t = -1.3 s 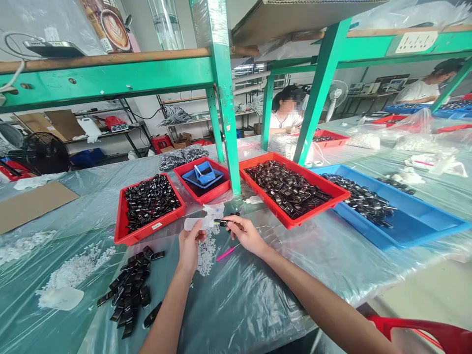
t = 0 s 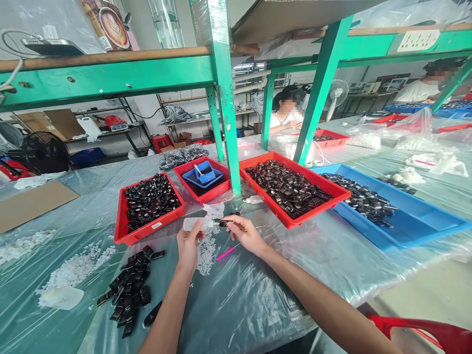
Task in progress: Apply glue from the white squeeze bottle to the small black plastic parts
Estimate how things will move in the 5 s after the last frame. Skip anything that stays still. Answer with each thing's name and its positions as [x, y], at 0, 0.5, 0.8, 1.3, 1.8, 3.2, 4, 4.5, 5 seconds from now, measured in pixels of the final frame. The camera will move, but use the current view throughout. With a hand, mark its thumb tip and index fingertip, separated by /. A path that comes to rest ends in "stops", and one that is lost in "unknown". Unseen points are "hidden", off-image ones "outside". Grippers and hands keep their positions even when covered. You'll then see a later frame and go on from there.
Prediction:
white squeeze bottle: [195, 224] [195, 224] [195, 224] [194, 224] [193, 224] [186, 224] [193, 221] stops
small black plastic part: [223, 223] [224, 223] [224, 222] [224, 222] [225, 222] [239, 219] hidden hidden hidden
left hand: [202, 220]/[201, 224] [201, 219]/[201, 223] [200, 219]/[200, 225] [199, 218]/[198, 223] [200, 219]/[198, 223] [189, 216]/[192, 223] stops
right hand: [225, 222]/[220, 222] [227, 219]/[221, 222] [224, 225]/[221, 219] [224, 226]/[221, 219] [224, 227]/[222, 220] [240, 221]/[236, 217] [214, 237]/[215, 242] [154, 268]/[136, 270] [148, 263]/[138, 273]

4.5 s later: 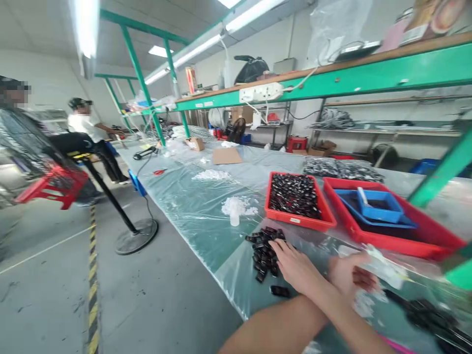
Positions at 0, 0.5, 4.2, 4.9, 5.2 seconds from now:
white squeeze bottle: [355, 256] [345, 251] [352, 255] [355, 256] [351, 253]
left hand: [367, 249]/[370, 264] [353, 249]/[362, 260] [358, 248]/[357, 258] stops
right hand: [284, 257]/[268, 243] [281, 248]/[268, 246] outside/[471, 339] [446, 324]/[429, 315] [450, 323]/[431, 313]

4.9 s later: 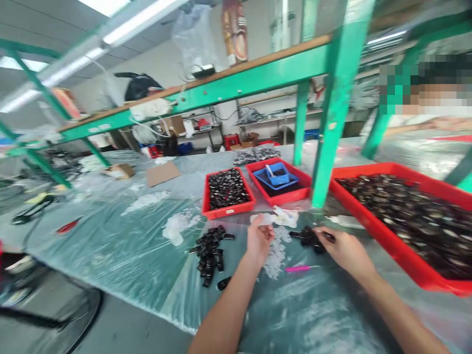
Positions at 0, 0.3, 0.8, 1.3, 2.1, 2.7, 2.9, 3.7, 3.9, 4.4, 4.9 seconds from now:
small black plastic part: [329, 237] [327, 235] [327, 234] [328, 234] [331, 232] [329, 234] [320, 235] [307, 243] [308, 242] [312, 229] [310, 229]
right hand: [315, 232]/[310, 231] [316, 231]/[311, 230] [317, 232]/[312, 229] [319, 232]/[314, 228] [325, 232]/[318, 228] [326, 233]/[317, 229] [317, 235]/[306, 230] [296, 234]/[300, 248] [297, 236]/[305, 249] [304, 231]/[303, 244] [310, 228]/[305, 227]

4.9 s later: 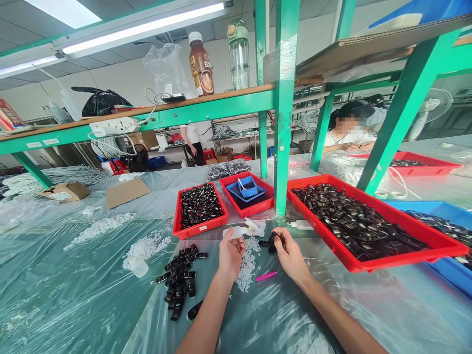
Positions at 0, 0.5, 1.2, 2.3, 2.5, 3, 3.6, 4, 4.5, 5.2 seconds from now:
small black plastic part: [275, 236] [275, 233] [275, 227] [266, 234] [264, 235] stops
left hand: [234, 226]/[236, 234] [233, 226]/[236, 234] [233, 226]/[235, 234] [239, 229]/[239, 235] [239, 228]/[240, 235] [240, 229]/[241, 237] stops
right hand: [275, 235]/[272, 235] [271, 234]/[270, 230] [277, 230]/[274, 228] [268, 236]/[264, 237] [267, 237]/[262, 238] [269, 237]/[264, 239] [270, 236]/[265, 236] [270, 236]/[264, 236] [269, 237]/[265, 240] [269, 237]/[264, 241]

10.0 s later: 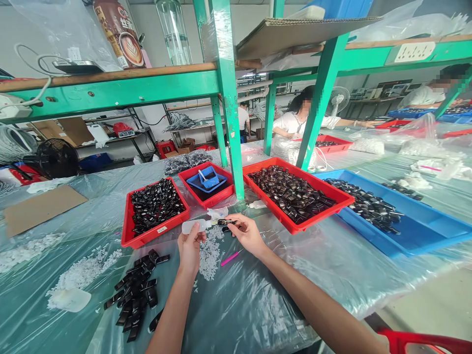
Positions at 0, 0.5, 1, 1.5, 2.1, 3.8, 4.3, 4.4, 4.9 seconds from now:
white squeeze bottle: [194, 226] [194, 227] [194, 225] [189, 226] [187, 226] [182, 229] [187, 220] [185, 218] [180, 220]
small black plastic part: [223, 222] [224, 223] [224, 222] [237, 210] [232, 226] hidden hidden hidden hidden
left hand: [199, 221]/[199, 226] [200, 222]/[199, 226] [199, 221]/[199, 225] [192, 220]/[195, 225] [192, 221]/[192, 225] [182, 222]/[186, 231] [184, 214]/[188, 220] [182, 213]/[186, 217] [174, 217]/[180, 221]
right hand: [227, 224]/[224, 220] [227, 224]/[224, 220] [228, 223]/[225, 219] [238, 213]/[236, 210] [232, 231]/[227, 226] [185, 318]/[187, 319] [220, 316]/[210, 309] [221, 312]/[209, 308] [215, 233]/[211, 235]

